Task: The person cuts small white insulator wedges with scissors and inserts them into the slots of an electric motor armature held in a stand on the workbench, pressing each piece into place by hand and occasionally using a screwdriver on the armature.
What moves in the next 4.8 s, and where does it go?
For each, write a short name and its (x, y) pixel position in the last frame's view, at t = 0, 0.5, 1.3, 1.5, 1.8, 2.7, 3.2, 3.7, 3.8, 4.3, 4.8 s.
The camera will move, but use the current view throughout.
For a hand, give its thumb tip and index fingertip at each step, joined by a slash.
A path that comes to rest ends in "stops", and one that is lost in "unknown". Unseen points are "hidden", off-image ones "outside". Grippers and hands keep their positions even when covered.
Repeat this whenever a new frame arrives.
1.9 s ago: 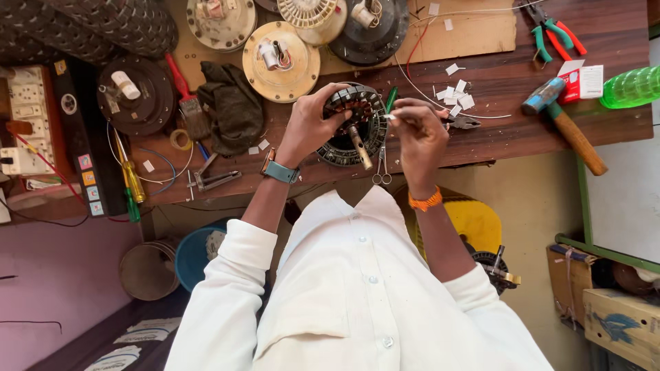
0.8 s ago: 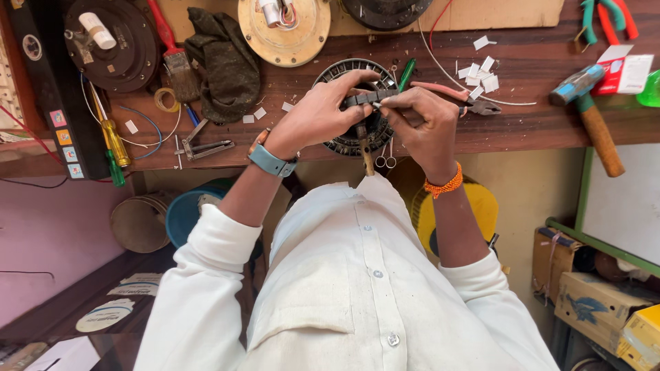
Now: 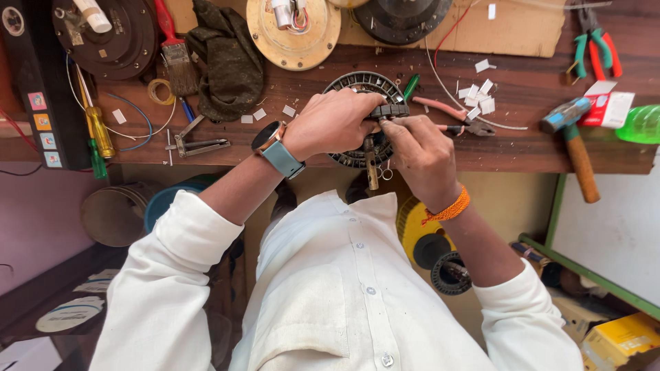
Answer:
motor armature with copper windings and shaft: (381, 113) (381, 116) (364, 152) (364, 152) (363, 150) (357, 155) (368, 153) (367, 141) (365, 130) (359, 120) (360, 150)
left hand: (371, 127)/(377, 112) (373, 132)/(383, 109) (372, 156)/(359, 135) (371, 156)/(360, 137) (370, 156)/(359, 137) (362, 167)/(356, 140) (358, 161)/(361, 149) (359, 145)/(358, 124) (359, 139)/(358, 116) (362, 130)/(361, 108) (356, 165)/(362, 141)
right hand: (394, 135)/(385, 120) (385, 132)/(384, 123) (373, 159)/(377, 131) (370, 160)/(379, 130) (369, 161)/(382, 129) (370, 159)/(379, 132) (371, 160)/(378, 136) (380, 156)/(382, 146) (378, 148)/(377, 133) (363, 142)/(372, 119) (434, 157)/(428, 133)

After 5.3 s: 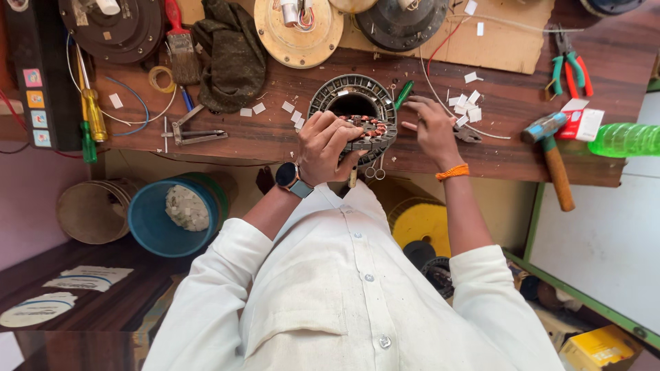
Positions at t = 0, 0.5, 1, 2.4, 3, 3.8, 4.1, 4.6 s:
motor armature with copper windings and shaft: (365, 135) (365, 138) (353, 142) stops
long steel scissors: (379, 163) (379, 163) (379, 163) (380, 150) (441, 182) (352, 189) (349, 190) (440, 165)
small white insulator paper piece: (245, 111) (245, 111) (246, 113) (239, 138) (279, 132) (341, 146) (338, 144) (330, 143)
left hand: (366, 148)/(359, 131) (357, 151)/(367, 136) (250, 112)/(250, 102) (242, 139)/(246, 131) (279, 134)/(283, 125) (340, 141)/(341, 137) (338, 139)/(339, 137) (332, 153)/(333, 131)
right hand: (415, 115)/(401, 97) (395, 106)/(388, 90) (381, 161)/(380, 155) (366, 174)/(384, 153) (394, 202)/(395, 194) (351, 240)/(335, 215) (353, 240)/(341, 224) (382, 197)/(380, 157)

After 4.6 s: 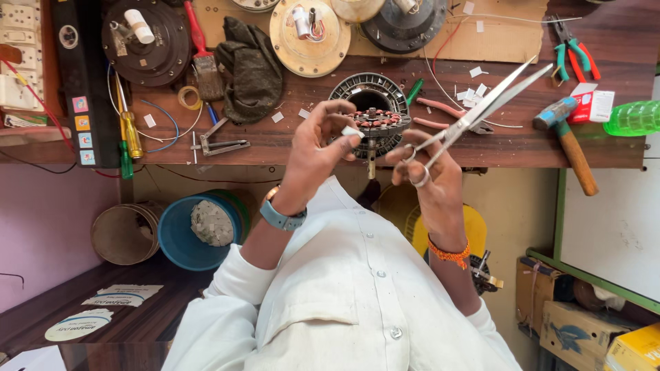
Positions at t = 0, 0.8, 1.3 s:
long steel scissors: (464, 124) (425, 126) (382, 151)
left hand: (357, 136)/(356, 116) (363, 156)/(368, 149) (344, 129)/(347, 126)
right hand: (408, 172)/(402, 139) (366, 156)/(376, 144) (374, 205)/(361, 176)

